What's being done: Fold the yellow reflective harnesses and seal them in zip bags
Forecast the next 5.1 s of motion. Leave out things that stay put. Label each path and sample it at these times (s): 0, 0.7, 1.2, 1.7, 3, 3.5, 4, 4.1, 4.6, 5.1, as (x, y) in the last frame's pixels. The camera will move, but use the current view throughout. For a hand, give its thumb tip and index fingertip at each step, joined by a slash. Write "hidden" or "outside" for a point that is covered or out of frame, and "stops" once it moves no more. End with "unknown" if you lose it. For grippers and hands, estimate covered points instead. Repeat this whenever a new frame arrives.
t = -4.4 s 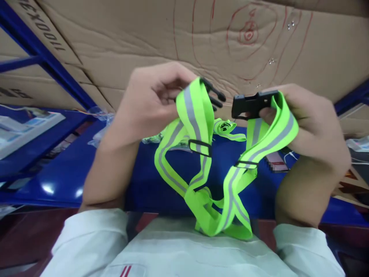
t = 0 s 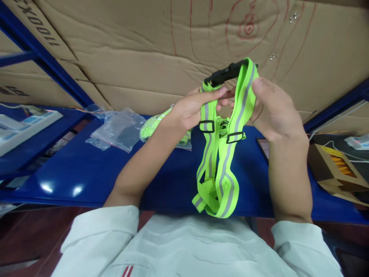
yellow reflective harness with black buckle: (224, 140) (224, 137) (216, 136) (221, 136) (223, 138) (220, 140) (228, 140) (228, 141) (223, 143) (219, 145)
left hand: (229, 89)/(230, 90) (240, 100)/(232, 93) (241, 113)/(236, 98) (251, 124)/(244, 110) (244, 148)/(247, 137) (239, 147)/(243, 141) (246, 124)/(251, 106) (252, 120)/(251, 105) (242, 120)/(240, 113) (241, 110)/(237, 109)
right hand: (246, 82)/(240, 85) (242, 92)/(239, 93) (230, 121)/(235, 84) (255, 76)/(245, 104) (261, 92)/(261, 77) (258, 92)/(260, 84) (254, 97)/(245, 83) (255, 96)/(245, 83) (242, 99)/(246, 106) (235, 118)/(232, 106)

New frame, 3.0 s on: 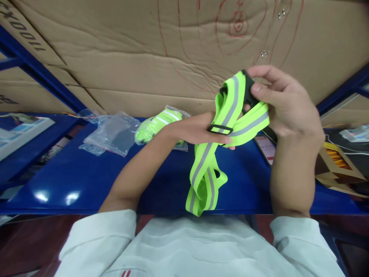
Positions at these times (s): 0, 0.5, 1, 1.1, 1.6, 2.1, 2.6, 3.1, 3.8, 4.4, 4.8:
yellow reflective harness with black buckle: (216, 138) (214, 140) (221, 140) (221, 141) (217, 143) (213, 145) (217, 150) (222, 143) (227, 141) (221, 150) (217, 158)
left hand: (237, 148)/(241, 136) (233, 146)/(237, 140) (238, 123)/(242, 105) (244, 119)/(243, 104) (234, 119)/(233, 112) (232, 109)/(229, 108) (239, 125)/(236, 114) (242, 128)/(246, 111) (247, 139)/(249, 124) (252, 144)/(253, 143) (244, 145)/(241, 150)
right hand: (250, 90)/(250, 75) (248, 91)/(249, 82) (243, 96)/(234, 82) (244, 94)/(234, 81) (233, 98)/(239, 104) (226, 117)/(224, 106) (229, 111)/(233, 102) (246, 82)/(243, 105) (257, 69)/(241, 94) (239, 98)/(232, 96) (226, 150)/(219, 131)

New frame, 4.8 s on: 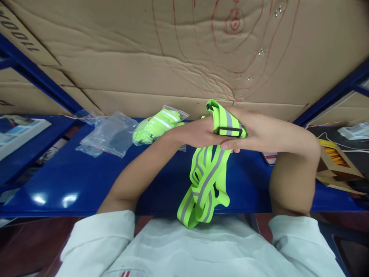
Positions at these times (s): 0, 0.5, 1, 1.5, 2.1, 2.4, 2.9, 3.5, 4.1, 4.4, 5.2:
yellow reflective harness with black buckle: (214, 158) (214, 157) (215, 153) (217, 153) (218, 149) (216, 149) (219, 147) (221, 143) (209, 147) (210, 145) (217, 122)
left hand: (242, 145)/(239, 150) (234, 142)/(236, 144) (236, 150)/(245, 140) (244, 146)/(247, 149) (242, 141)/(245, 137) (238, 145)/(241, 137) (241, 150)/(243, 150) (246, 135)/(240, 140) (233, 141)/(234, 144) (235, 136)/(234, 137) (233, 134)/(228, 141)
right hand: (223, 149)/(217, 131) (221, 140)/(219, 128) (226, 133)/(222, 106) (225, 133)/(219, 90) (224, 121)/(224, 94) (223, 126)/(218, 107) (230, 118)/(231, 106) (229, 112)/(234, 81) (215, 137)/(208, 108) (217, 126)/(212, 101) (228, 99)/(233, 75)

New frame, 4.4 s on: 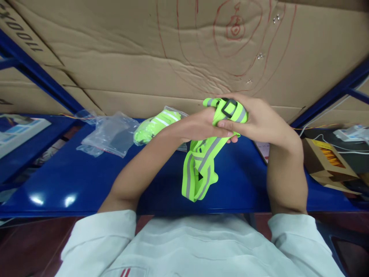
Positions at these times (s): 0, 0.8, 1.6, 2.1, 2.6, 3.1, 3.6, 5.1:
yellow reflective harness with black buckle: (211, 145) (219, 122) (213, 141) (220, 120) (223, 120) (221, 117) stops
left hand: (235, 137)/(235, 137) (233, 134)/(229, 140) (231, 136)/(228, 142) (235, 135)/(233, 136) (229, 134)/(233, 124) (228, 133)/(229, 123) (236, 131)/(236, 120) (229, 140)/(231, 127)
right hand: (218, 126)/(213, 102) (229, 101)/(234, 78) (215, 129)/(208, 100) (221, 113)/(220, 85) (229, 102)/(226, 96) (229, 94)/(227, 94) (228, 96)/(229, 83) (228, 100)/(229, 96)

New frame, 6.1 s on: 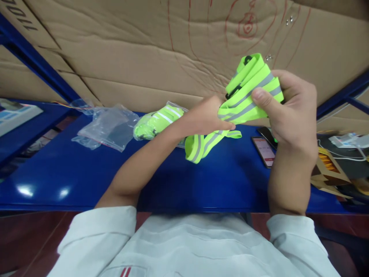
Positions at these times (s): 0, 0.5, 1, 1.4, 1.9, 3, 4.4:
yellow reflective harness with black buckle: (239, 106) (222, 118) (216, 121) (215, 135) (194, 116) (166, 164) (159, 163)
left hand: (237, 134)/(236, 123) (224, 138)/(226, 129) (220, 141)/(225, 128) (227, 136)/(227, 126) (213, 113)/(205, 106) (213, 157)/(214, 144) (200, 158)/(207, 138)
right hand: (254, 90)/(249, 86) (232, 99)/(235, 83) (226, 110)/(235, 77) (232, 101)/(220, 102) (209, 146)/(203, 122) (215, 159)/(214, 145) (221, 153)/(216, 145)

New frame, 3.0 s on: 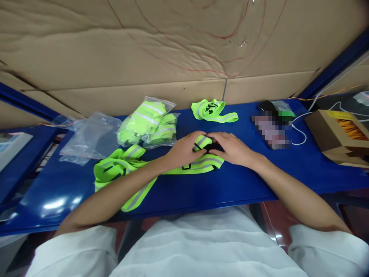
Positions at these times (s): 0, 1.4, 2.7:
yellow reflective harness with black buckle: (156, 168) (144, 170) (147, 176)
left hand: (207, 150)/(206, 135) (189, 156)/(191, 131) (200, 171)/(199, 161)
right hand: (210, 151)/(207, 135) (211, 146)/(205, 137) (206, 160)/(200, 157)

